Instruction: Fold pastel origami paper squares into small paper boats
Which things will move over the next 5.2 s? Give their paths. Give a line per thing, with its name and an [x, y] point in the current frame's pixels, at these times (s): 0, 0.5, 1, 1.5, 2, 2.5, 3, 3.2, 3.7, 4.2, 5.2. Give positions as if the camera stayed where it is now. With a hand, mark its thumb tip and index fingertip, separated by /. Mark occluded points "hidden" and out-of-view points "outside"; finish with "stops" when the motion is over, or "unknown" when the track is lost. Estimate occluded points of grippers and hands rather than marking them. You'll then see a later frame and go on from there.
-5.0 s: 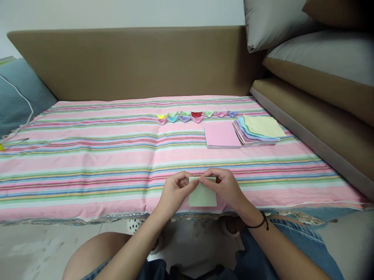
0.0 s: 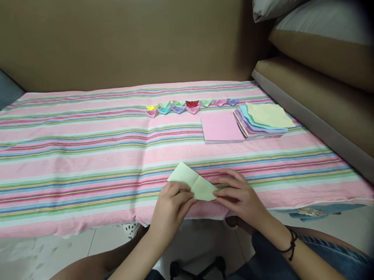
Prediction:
light green origami paper: [192, 183] [191, 179] [190, 177] stops
left hand: [194, 199]/[196, 198] [190, 190]/[194, 182] [197, 189]/[200, 181] [197, 187]/[201, 178] [197, 188]/[201, 178] [198, 187]/[201, 178] stops
right hand: [217, 196]/[213, 197] [213, 184]/[218, 189] [212, 183]/[218, 189] [213, 181]/[218, 189] [213, 181]/[218, 188] [213, 181]/[221, 185] [222, 173]/[220, 179] [214, 181]/[218, 182] [217, 181]/[219, 178] [215, 182]/[220, 187] [213, 182]/[219, 187]

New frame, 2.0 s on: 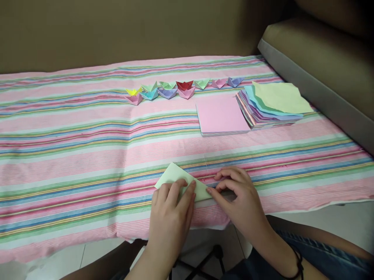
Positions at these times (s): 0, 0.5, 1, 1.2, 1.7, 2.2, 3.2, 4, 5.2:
right hand: [211, 185]/[217, 194] [211, 185]/[221, 191] [223, 177]/[220, 184] [213, 187]/[218, 188] [216, 185]/[218, 183] [214, 186]/[219, 193] [211, 186]/[219, 194] [223, 185]/[225, 188] [211, 185]/[200, 183]

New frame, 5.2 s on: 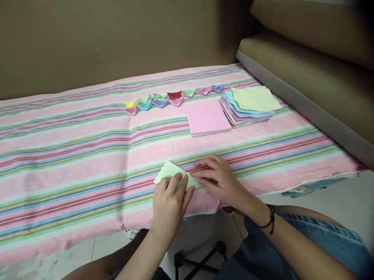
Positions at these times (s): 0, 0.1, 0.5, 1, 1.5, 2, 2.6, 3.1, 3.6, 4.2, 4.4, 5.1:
light green origami paper: [177, 174] [177, 174] [177, 175] [178, 179] [178, 179] [179, 180] [179, 181] [180, 180] [176, 221] [177, 223] [170, 217] [177, 211]
left hand: [190, 187]/[189, 177] [190, 187]/[189, 177] [191, 187]/[189, 178] [200, 199]/[202, 187] [205, 204]/[201, 188] [194, 208]/[185, 194] [179, 200]/[176, 203] [181, 195]/[182, 195] [179, 198]/[178, 202] [181, 203]/[182, 206] [170, 201]/[170, 205] [174, 199]/[176, 198]
right hand: [201, 177]/[192, 176] [199, 177]/[190, 176] [197, 180]/[187, 177] [199, 179]/[187, 176] [200, 180]/[188, 177] [199, 179]/[188, 177] [208, 173]/[195, 173] [196, 188]/[190, 189] [185, 196]/[185, 198] [186, 197]/[184, 204] [192, 190]/[192, 193] [185, 191]/[187, 196]

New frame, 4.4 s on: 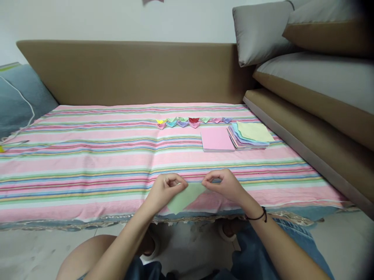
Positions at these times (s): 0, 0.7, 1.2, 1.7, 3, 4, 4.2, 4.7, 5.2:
light green origami paper: [186, 197] [191, 194] [195, 190] [200, 170] [193, 184] stops
left hand: [188, 183]/[187, 189] [190, 185]/[191, 186] [189, 181]/[191, 185] [171, 173]/[173, 178] [182, 181]/[188, 178] [187, 193]/[188, 195] [186, 192]/[188, 185] [189, 194]/[194, 184] [190, 192]/[196, 185]
right hand: [203, 182]/[202, 186] [198, 181]/[199, 186] [199, 181]/[197, 184] [222, 167]/[220, 168] [202, 180]/[199, 168] [203, 186]/[207, 189] [202, 184]/[209, 188] stops

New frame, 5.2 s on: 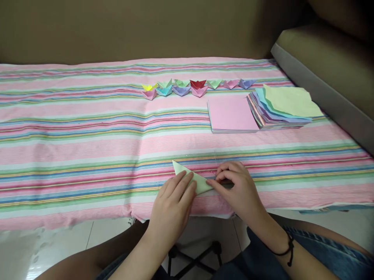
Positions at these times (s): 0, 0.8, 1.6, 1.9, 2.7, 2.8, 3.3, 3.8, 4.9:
left hand: [191, 193]/[200, 183] [192, 193]/[201, 179] [192, 192]/[200, 178] [193, 193]/[202, 181] [197, 209]/[203, 193] [200, 211]/[205, 194] [192, 216]/[190, 199] [180, 214]/[188, 205] [186, 213]/[194, 200]
right hand: [209, 178]/[218, 186] [203, 185]/[210, 174] [226, 174]/[222, 169] [202, 183]/[196, 184] [202, 182]/[197, 181] [202, 182]/[197, 181] [202, 183]/[197, 181] [201, 182]/[197, 181] [192, 190]/[197, 182]

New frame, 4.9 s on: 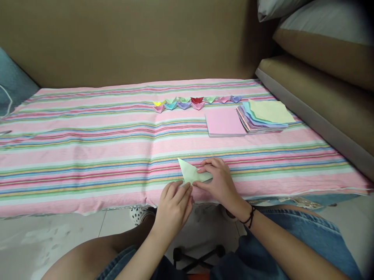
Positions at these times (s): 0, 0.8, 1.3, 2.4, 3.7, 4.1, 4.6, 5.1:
light green origami paper: [192, 173] [195, 172] [202, 173] [203, 174] [197, 170] [200, 170] [201, 157] [202, 157]
left hand: [190, 197]/[196, 186] [191, 185]/[195, 180] [186, 163]/[187, 171] [195, 168]/[190, 161] [187, 166]/[184, 167] [189, 167]/[187, 163] [202, 171]/[200, 161] [203, 172]/[203, 163]
right hand: [194, 180]/[198, 173] [221, 161]/[219, 157] [212, 171]/[208, 148] [206, 170]/[209, 152] [219, 155]/[218, 141] [204, 167]/[202, 166] [204, 166]/[201, 160] [206, 162]/[202, 156]

